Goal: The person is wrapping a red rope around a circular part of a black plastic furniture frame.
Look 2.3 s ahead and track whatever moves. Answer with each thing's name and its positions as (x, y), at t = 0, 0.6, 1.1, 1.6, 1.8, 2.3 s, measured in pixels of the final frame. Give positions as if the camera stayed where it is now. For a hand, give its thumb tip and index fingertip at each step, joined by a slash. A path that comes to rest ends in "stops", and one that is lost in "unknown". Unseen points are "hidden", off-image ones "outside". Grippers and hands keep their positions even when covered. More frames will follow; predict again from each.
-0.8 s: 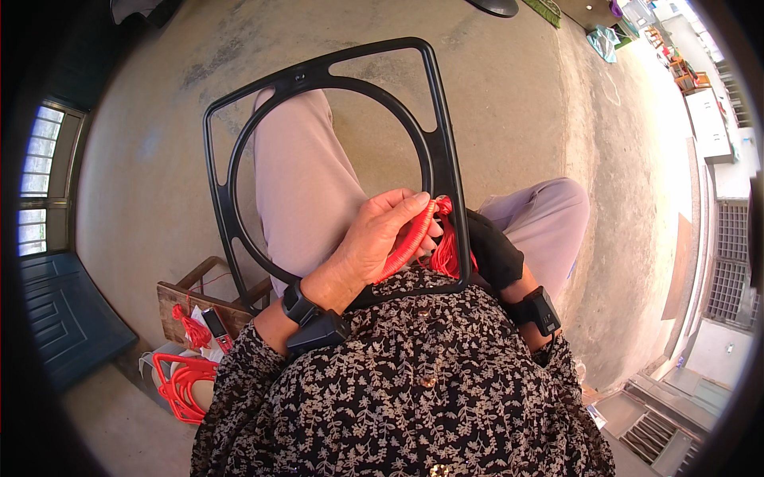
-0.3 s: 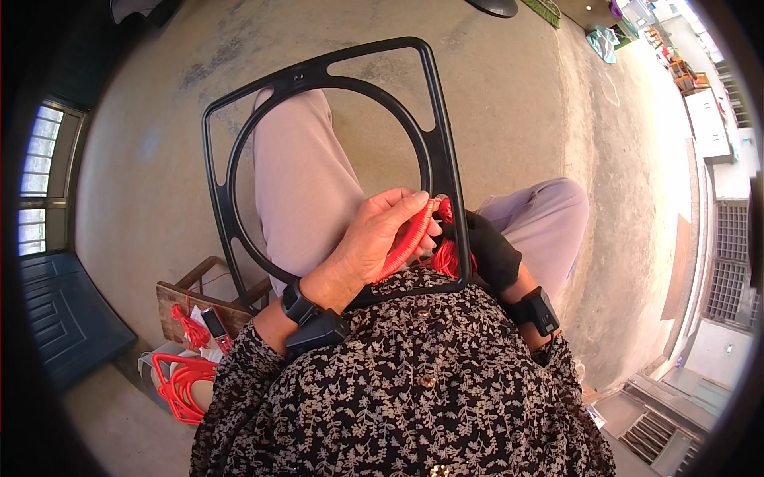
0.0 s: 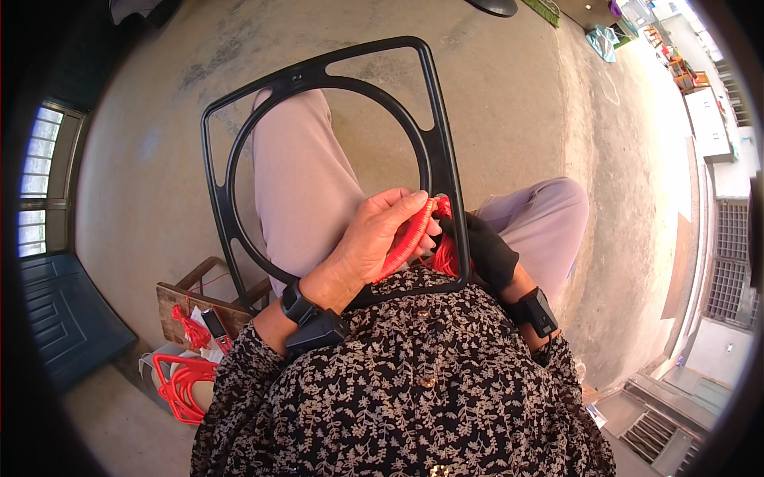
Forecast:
black plastic frame with circular ring: (331, 179) (333, 178) (345, 179) (332, 174) (339, 177) (358, 158)
bundle of red rope: (446, 244) (453, 242) (428, 195) (439, 232) (465, 215) (471, 219)
left hand: (416, 193)/(427, 207) (418, 196)/(426, 212) (429, 206)/(439, 219) (412, 195)/(424, 211) (416, 199)/(427, 215) (431, 205)/(438, 220)
right hand: (447, 223)/(434, 217) (477, 187)/(439, 204) (442, 172)/(421, 177) (460, 163)/(430, 175) (474, 172)/(453, 179) (478, 187)/(465, 187)

